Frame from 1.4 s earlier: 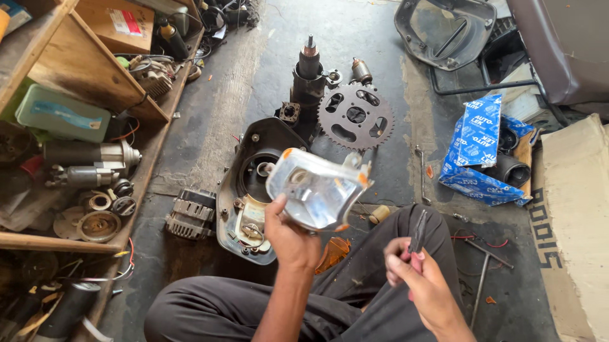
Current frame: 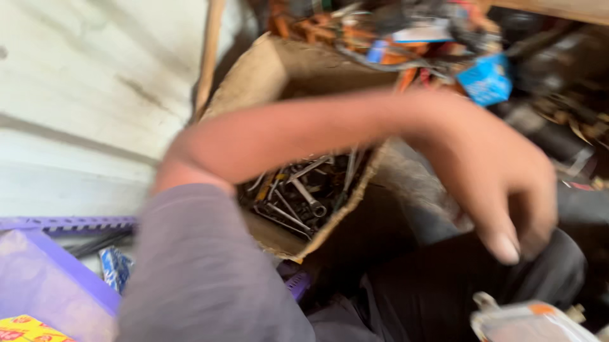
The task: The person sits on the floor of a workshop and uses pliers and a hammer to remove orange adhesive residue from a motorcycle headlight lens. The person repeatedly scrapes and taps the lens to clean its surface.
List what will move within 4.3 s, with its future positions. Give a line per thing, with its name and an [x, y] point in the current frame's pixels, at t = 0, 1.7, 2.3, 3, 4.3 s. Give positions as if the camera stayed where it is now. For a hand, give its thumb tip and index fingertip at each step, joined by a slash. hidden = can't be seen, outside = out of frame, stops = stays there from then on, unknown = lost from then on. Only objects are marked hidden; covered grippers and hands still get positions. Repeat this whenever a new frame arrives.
chrome lamp reflector with orange residue: [533, 325] outside outside outside outside
worn yellow hacksaw blade: hidden [360, 63] outside outside outside
left hand: [493, 246]/[503, 249] [360, 88]/[350, 84] outside outside outside
right hand: [502, 306]/[515, 298] outside outside outside outside

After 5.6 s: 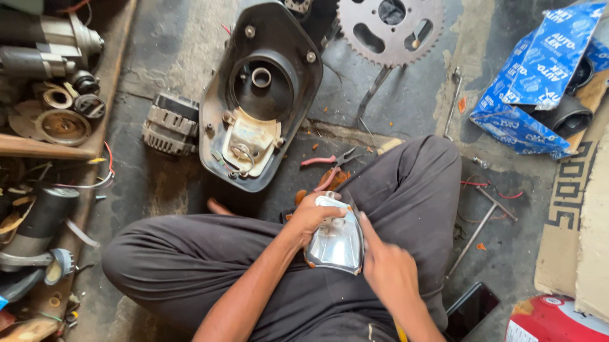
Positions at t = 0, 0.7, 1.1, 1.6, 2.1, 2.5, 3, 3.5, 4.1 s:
chrome lamp reflector with orange residue: [335, 237] [338, 239] [339, 246] [337, 246] [334, 199] [337, 200] stops
worn yellow hacksaw blade: [364, 233] [369, 241] [366, 237] [364, 231] [354, 176] [364, 191] [363, 191] [366, 192] [358, 196]
left hand: [346, 215]/[344, 200] [345, 216]/[344, 199] [347, 221]/[343, 201] [344, 219]/[342, 200] [340, 178]/[335, 153] [345, 181]/[337, 155] [343, 182]/[331, 146] [347, 191]/[332, 146] [351, 195]/[330, 148]
right hand: [368, 244]/[363, 211] [372, 249]/[364, 216] [377, 255]/[366, 218] [371, 249]/[364, 221] [367, 199]/[355, 163] [371, 200]/[356, 169] [367, 198]/[359, 171] [374, 201]/[360, 171] [375, 218]/[356, 187]

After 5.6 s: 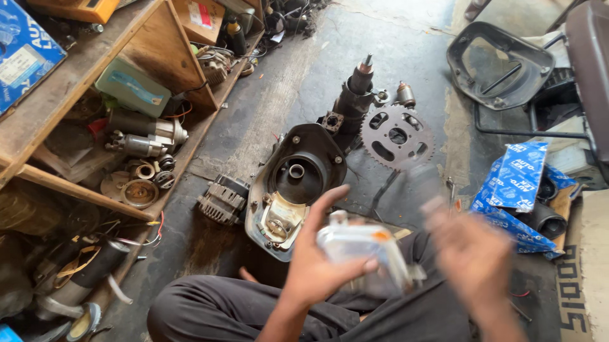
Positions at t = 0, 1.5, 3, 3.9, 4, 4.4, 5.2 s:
chrome lamp reflector with orange residue: [366, 256] [345, 269] [331, 263] [340, 269] [335, 273] [336, 263] [349, 247]
worn yellow hacksaw blade: [440, 219] [380, 264] [344, 263] [350, 266] [347, 269] [351, 281] [381, 286]
left hand: [377, 260]/[342, 187] [340, 237]/[336, 222] [323, 196]/[325, 228] [317, 202]/[324, 229] [317, 200]/[328, 227] [314, 195]/[323, 224] [333, 217]/[331, 203]
right hand: [442, 222]/[447, 223] [384, 288]/[391, 244] [345, 276]/[351, 241] [351, 281]/[355, 249] [349, 282]/[352, 251] [355, 294]/[358, 265] [376, 278]/[385, 249]

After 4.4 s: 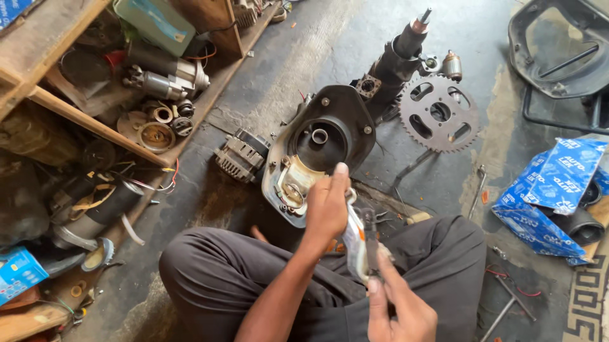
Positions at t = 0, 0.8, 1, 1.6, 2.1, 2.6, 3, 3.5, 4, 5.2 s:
chrome lamp reflector with orange residue: [356, 239] [373, 225] [378, 228] [363, 233] [370, 250] [376, 256] [373, 247] [368, 232] [348, 213] [377, 244]
worn yellow hacksaw blade: [374, 261] [401, 270] [398, 272] [386, 270] [392, 263] [399, 264] [390, 253] [384, 267] [367, 232] hidden
left hand: [343, 165]/[347, 198] [360, 192]/[359, 177] [377, 189]/[368, 183] [358, 175]/[358, 191] [362, 180]/[362, 195] [368, 185]/[369, 192] [371, 187]/[372, 201] [347, 175]/[352, 186] [326, 163]/[335, 173] [362, 179]/[365, 194]
right hand: [377, 275]/[385, 247] [398, 261]/[412, 233] [395, 256]/[408, 231] [386, 246]/[396, 219] [386, 248]/[396, 222] [390, 244]/[402, 220] [392, 249]/[404, 227] [381, 260]/[394, 236] [365, 236]/[375, 213] unknown

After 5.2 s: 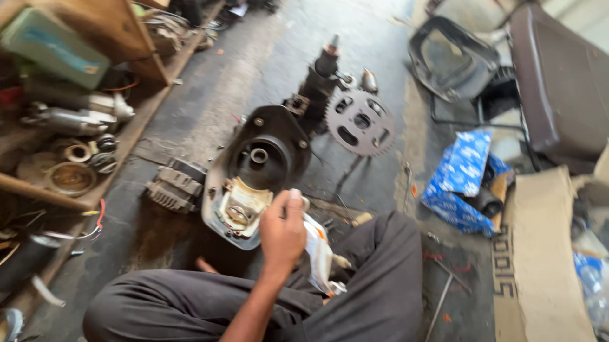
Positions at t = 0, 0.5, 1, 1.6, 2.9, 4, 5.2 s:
chrome lamp reflector with orange residue: [319, 252] [309, 250] [304, 243] [301, 242] [327, 239] [324, 256] [325, 262]
worn yellow hacksaw blade: hidden hidden [328, 261] [318, 248] [355, 246] [346, 252] [349, 260]
left hand: [296, 192]/[302, 206] [288, 191]/[291, 211] [289, 181]/[288, 207] [288, 182]/[284, 207] [332, 199]/[319, 201] [328, 216]/[315, 220] [335, 223]/[321, 225]

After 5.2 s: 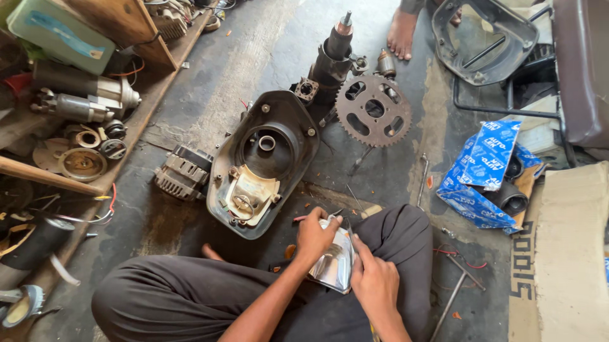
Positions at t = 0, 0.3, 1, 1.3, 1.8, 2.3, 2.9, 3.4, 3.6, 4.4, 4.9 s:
chrome lamp reflector with orange residue: [334, 260] [335, 264] [339, 268] [344, 275] [341, 273] [341, 269] [346, 273] [337, 263] [346, 271] [337, 276] [336, 272]
worn yellow hacksaw blade: [358, 261] [359, 258] [363, 278] [370, 288] [369, 291] [363, 263] [374, 289] [360, 270] [372, 285] [363, 305] [359, 302]
left hand: [345, 222]/[331, 223] [343, 222]/[329, 224] [348, 227]/[334, 230] [354, 232]/[339, 230] [353, 232]/[339, 232] [349, 224]/[337, 227] [356, 230]/[343, 230] [351, 223]/[338, 223] [354, 230]/[340, 231] [350, 234]/[337, 232] [347, 231]/[335, 230]
right hand: [358, 256]/[356, 236] [356, 254]/[355, 233] [360, 259]/[359, 238] [365, 259]/[365, 236] [364, 258]/[365, 235] [363, 263]/[362, 240] [369, 257]/[369, 235] [363, 257]/[363, 234] [365, 255]/[366, 235] [358, 268]/[357, 246] [357, 269]/[355, 246]

